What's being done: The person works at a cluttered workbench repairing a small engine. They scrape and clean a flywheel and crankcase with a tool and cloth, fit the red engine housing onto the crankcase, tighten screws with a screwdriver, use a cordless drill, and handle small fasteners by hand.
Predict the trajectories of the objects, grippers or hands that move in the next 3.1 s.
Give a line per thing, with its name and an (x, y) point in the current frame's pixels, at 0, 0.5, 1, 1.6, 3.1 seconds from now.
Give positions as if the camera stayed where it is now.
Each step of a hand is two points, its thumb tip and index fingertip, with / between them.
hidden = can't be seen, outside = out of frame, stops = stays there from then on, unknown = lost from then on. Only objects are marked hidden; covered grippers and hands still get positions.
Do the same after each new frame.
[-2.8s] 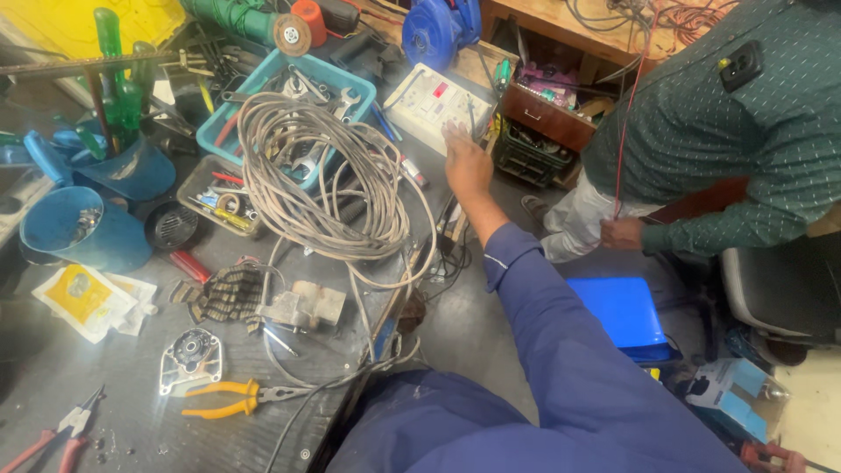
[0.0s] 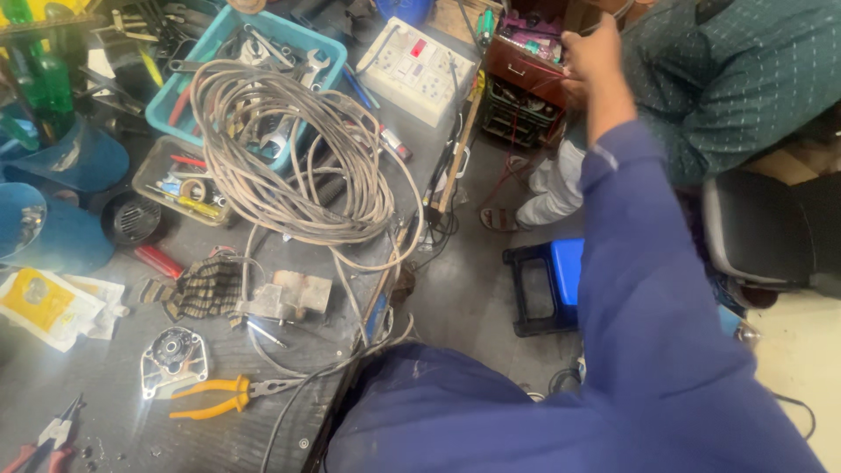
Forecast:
right hand: (555, 21)/outside (313, 294)/(297, 271) outside outside outside

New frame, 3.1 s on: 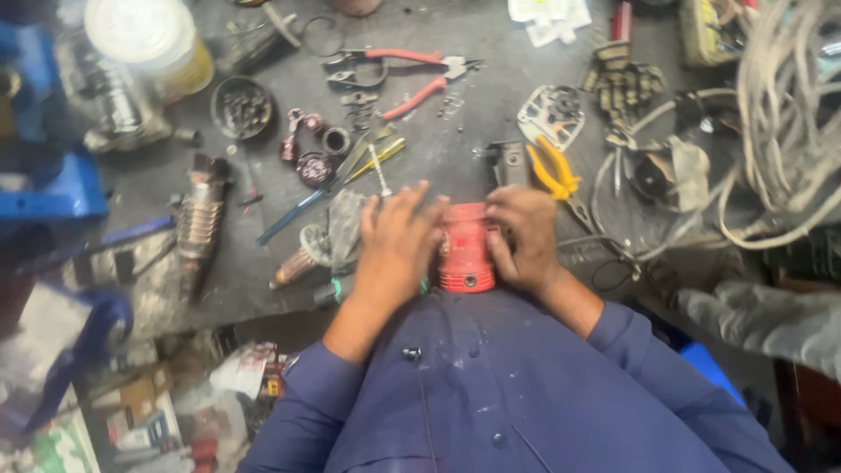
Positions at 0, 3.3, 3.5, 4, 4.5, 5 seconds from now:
red motor housing with black handle: (468, 246) (462, 223) (460, 225) (449, 225) (442, 224) (455, 228)
red-handled screwdriver: (622, 21) outside outside (722, 184) (676, 191) (713, 212)
striped cloth: (622, 84) (672, 57) (757, 109) stops
left hand: (429, 237)/(430, 199) (448, 218)/(460, 188) (476, 212)/(485, 180) (499, 210)/(504, 197) (492, 211)/(508, 202) (495, 200)/(519, 176)
right hand: (493, 225)/(501, 200) outside outside (697, 164)/(593, 190) (647, 177)/(598, 169) (688, 216)/(653, 221)

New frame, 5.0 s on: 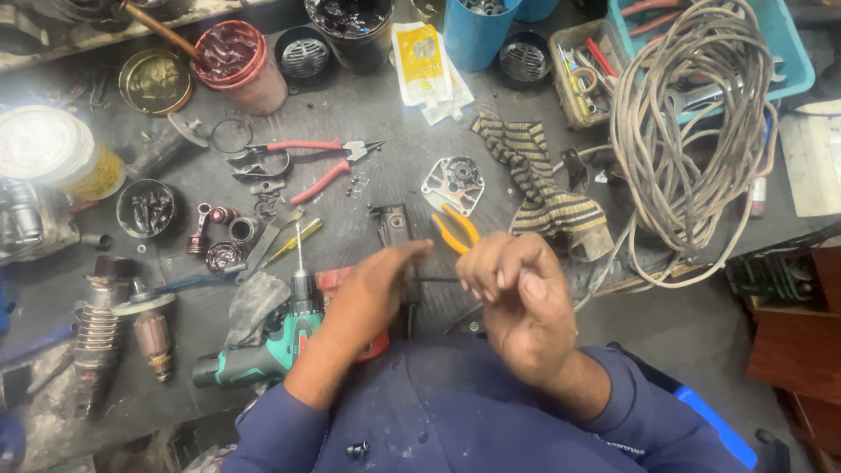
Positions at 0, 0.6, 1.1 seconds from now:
red-handled screwdriver: (506, 279) (492, 293) (478, 252)
left hand: (401, 272)/(420, 247) (400, 266)/(409, 239) (448, 278)/(459, 268)
right hand: (533, 276)/(512, 283) (519, 294)/(512, 313) (509, 234)/(482, 255)

